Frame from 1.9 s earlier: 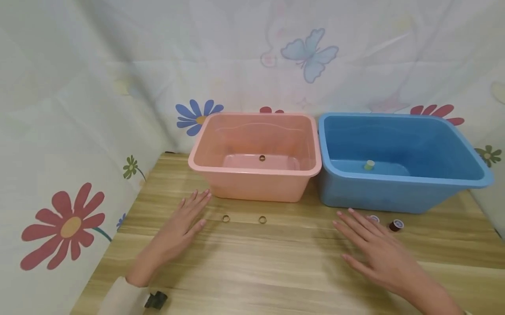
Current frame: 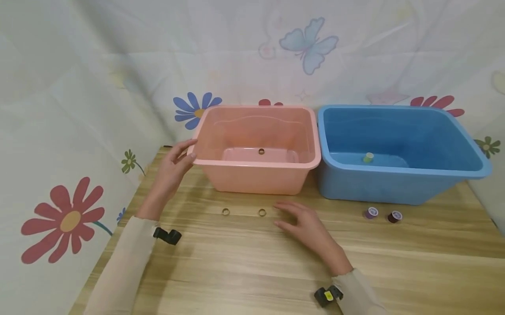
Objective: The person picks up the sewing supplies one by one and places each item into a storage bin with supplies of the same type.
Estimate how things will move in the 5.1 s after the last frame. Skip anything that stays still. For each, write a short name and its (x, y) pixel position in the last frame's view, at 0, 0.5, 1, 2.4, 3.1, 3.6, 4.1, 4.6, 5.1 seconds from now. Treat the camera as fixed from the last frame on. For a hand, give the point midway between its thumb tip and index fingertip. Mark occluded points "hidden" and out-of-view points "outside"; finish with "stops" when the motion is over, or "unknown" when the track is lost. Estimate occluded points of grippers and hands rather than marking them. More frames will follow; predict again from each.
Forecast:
gold thimble ring: (262, 213) (262, 213) (262, 213) (268, 203) (268, 199) (268, 196) (268, 191) (266, 181) (266, 166)
right hand: (270, 212) (261, 209) (256, 211) (263, 203) (263, 199) (263, 195) (262, 191) (261, 181) (258, 168)

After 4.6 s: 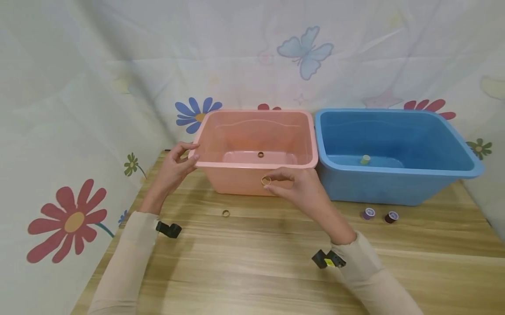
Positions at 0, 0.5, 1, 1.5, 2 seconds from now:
gold thimble ring: (265, 181) (265, 167) (264, 150) (261, 123) (256, 112)
right hand: (261, 182) (258, 169) (257, 153) (255, 130) (250, 118)

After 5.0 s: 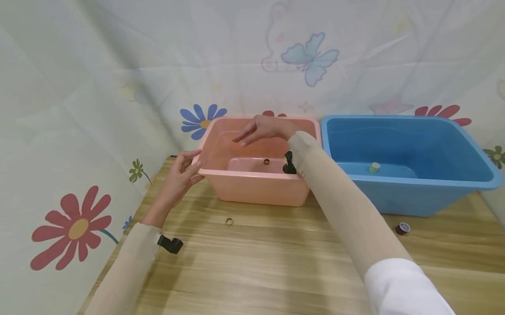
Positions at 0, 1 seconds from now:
right hand: (234, 144) (237, 133)

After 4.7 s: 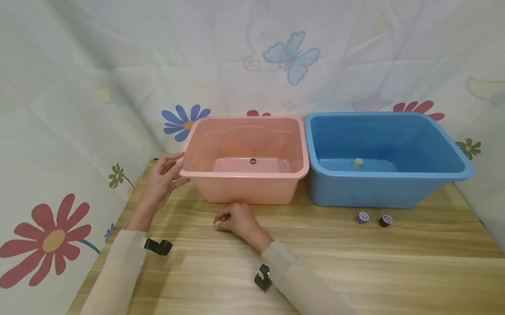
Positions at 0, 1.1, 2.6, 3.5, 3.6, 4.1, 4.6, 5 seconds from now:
gold thimble ring: (217, 222) (222, 212) (230, 208) (244, 198) (246, 197) (251, 187) (256, 172) (257, 167)
right hand: (212, 221) (217, 211) (225, 209) (239, 200) (241, 199) (244, 189) (249, 173) (250, 169)

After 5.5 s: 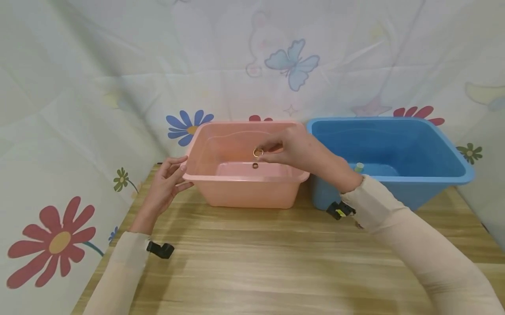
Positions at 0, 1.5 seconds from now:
gold thimble ring: (258, 153) (252, 128)
right hand: (251, 159) (247, 134)

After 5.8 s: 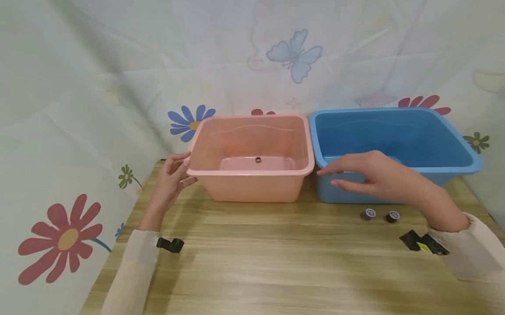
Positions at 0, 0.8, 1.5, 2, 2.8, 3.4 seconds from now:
dark maroon thread spool: (392, 216) (392, 216) (392, 216) (391, 216) (391, 208) (393, 204)
right hand: (320, 181) (381, 203) (384, 217) (381, 217) (381, 209) (383, 205)

